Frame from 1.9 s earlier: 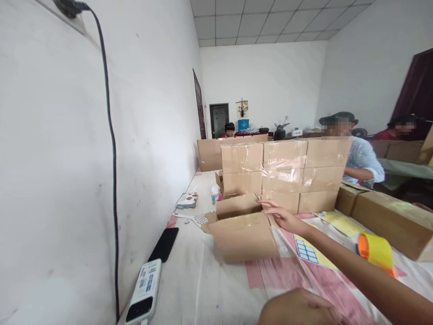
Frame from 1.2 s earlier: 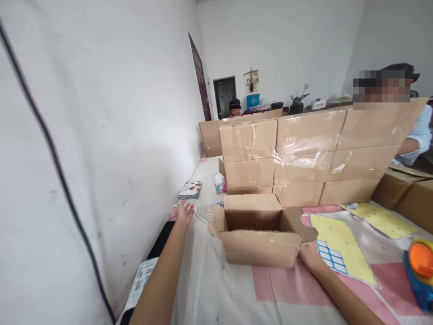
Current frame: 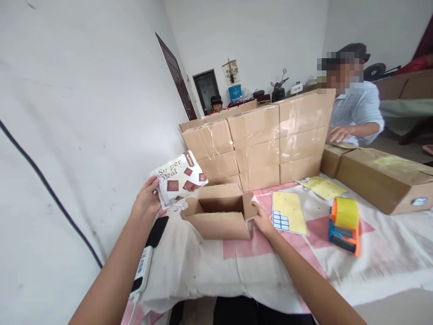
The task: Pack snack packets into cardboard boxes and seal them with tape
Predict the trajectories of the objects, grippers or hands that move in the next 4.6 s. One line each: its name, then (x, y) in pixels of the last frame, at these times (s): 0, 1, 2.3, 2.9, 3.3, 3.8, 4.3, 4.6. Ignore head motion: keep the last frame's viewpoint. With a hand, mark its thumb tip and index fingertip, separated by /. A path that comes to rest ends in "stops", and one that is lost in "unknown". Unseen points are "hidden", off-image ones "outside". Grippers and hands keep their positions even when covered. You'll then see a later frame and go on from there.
cardboard box with flaps: (218, 215) (227, 219) (243, 270) (235, 258) stops
tape dispenser with yellow roll: (345, 224) (345, 224) (345, 224) (345, 224) (342, 224) (335, 230) (289, 254) (297, 261)
right hand: (249, 212)/(247, 205) (250, 212)/(245, 204) (258, 231)/(257, 230) (311, 220)/(310, 210) (337, 218)/(341, 214) (339, 221)/(335, 218) (289, 234)/(291, 242) (300, 238)/(300, 249)

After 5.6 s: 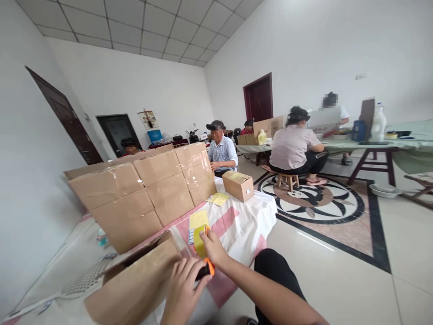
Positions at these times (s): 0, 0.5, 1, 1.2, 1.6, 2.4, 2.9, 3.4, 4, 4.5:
cardboard box with flaps: (135, 284) (135, 284) (135, 284) (135, 284) (135, 284) (135, 284) (135, 284) (141, 278) (142, 278) (144, 274)
tape dispenser with yellow roll: (202, 252) (207, 253) (206, 247) (203, 245) (213, 227) (215, 223) (206, 224) stops
left hand: (206, 271)/(205, 268) (208, 267)/(210, 269) (198, 255)/(199, 257) (198, 253)/(201, 258) (212, 262)/(213, 266) (179, 253)/(173, 249) (165, 264)/(161, 265) (128, 264)/(119, 249) (154, 276)/(143, 260) (155, 271)/(143, 258)
right hand: (199, 231)/(202, 241) (202, 231)/(205, 241) (207, 226)/(206, 238) (206, 226)/(204, 239) (219, 208)/(215, 219) (215, 206)/(213, 216) (163, 257)/(166, 259) (162, 254)/(172, 256) (151, 248)/(153, 250) (154, 247)/(152, 232)

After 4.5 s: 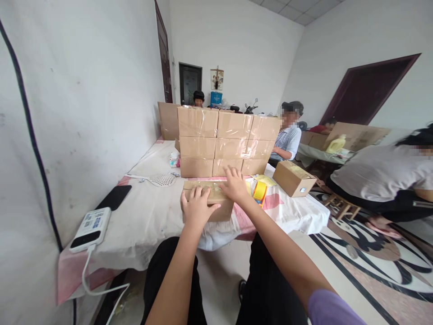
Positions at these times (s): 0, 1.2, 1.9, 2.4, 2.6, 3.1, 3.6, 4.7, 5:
cardboard box with flaps: (208, 200) (200, 194) stops
yellow sheet with blue-edged labels: (249, 185) (241, 188) (240, 189) (244, 185) (246, 182) (255, 175) (260, 181) (249, 188) (246, 190)
small blue-edged sticker label: hidden hidden hidden hidden hidden hidden (240, 194) (231, 191) (236, 194)
left hand: (217, 202)/(210, 189) (212, 200)/(217, 193) (241, 201)/(240, 197) (238, 192)/(236, 187) (239, 193)/(236, 188) (246, 199)/(242, 186) (239, 197)/(240, 189) (233, 193)/(230, 187) (236, 193)/(236, 193)
right hand: (219, 186)/(219, 175) (237, 190)/(243, 186) (243, 187)/(246, 185) (246, 188)/(245, 188) (249, 190)/(248, 188) (248, 193)/(246, 189) (243, 195)/(242, 193) unknown

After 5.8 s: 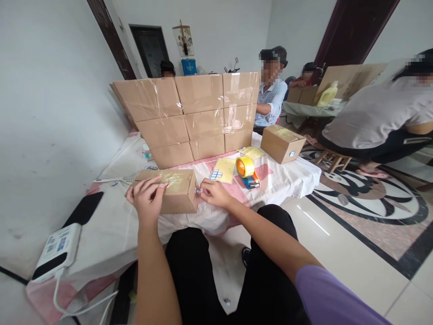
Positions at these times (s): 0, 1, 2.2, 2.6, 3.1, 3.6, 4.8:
cardboard box with flaps: (168, 190) (169, 190) (169, 190) (169, 190) (168, 188) (172, 188) (318, 161)
left hand: (162, 184)/(167, 186) (162, 185)/(167, 187) (162, 185)/(167, 187) (162, 185)/(166, 186) (162, 185)/(166, 185) (162, 184)/(166, 185) (185, 184)/(187, 182)
right hand: (200, 194)/(202, 196) (201, 195)/(201, 196) (198, 194)/(200, 194) (197, 191)/(198, 192) (197, 186)/(200, 183) (194, 187)/(196, 171) (327, 173)/(352, 160)

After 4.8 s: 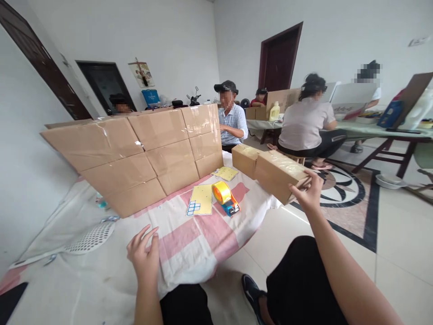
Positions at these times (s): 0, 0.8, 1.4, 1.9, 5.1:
cardboard box with flaps: (281, 176) (246, 162) (251, 163) stops
second cardboard box with flaps: hidden hidden (75, 179) (94, 176) (122, 237)
small white, teal and pink packet: (101, 201) (101, 201) (101, 201) (101, 201) (139, 226)
left hand: (155, 234)/(158, 230) (155, 234)/(158, 233) (79, 227)/(108, 202) (85, 243)/(123, 223) (122, 242)/(145, 222)
right hand: (291, 185)/(304, 170) (245, 163)/(254, 154) (62, 203)/(64, 192) (79, 192)/(90, 189) (154, 236)/(154, 210)

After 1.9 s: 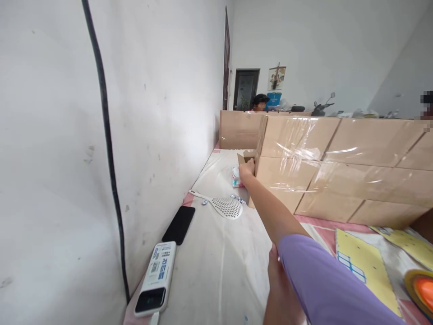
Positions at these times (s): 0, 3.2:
second cardboard box with flaps: (248, 162) (299, 261)
small white, teal and pink packet: (237, 178) (294, 248)
left hand: (273, 240)/(297, 241) (291, 263)/(310, 255)
right hand: (236, 169)/(239, 170) (316, 283)/(317, 244)

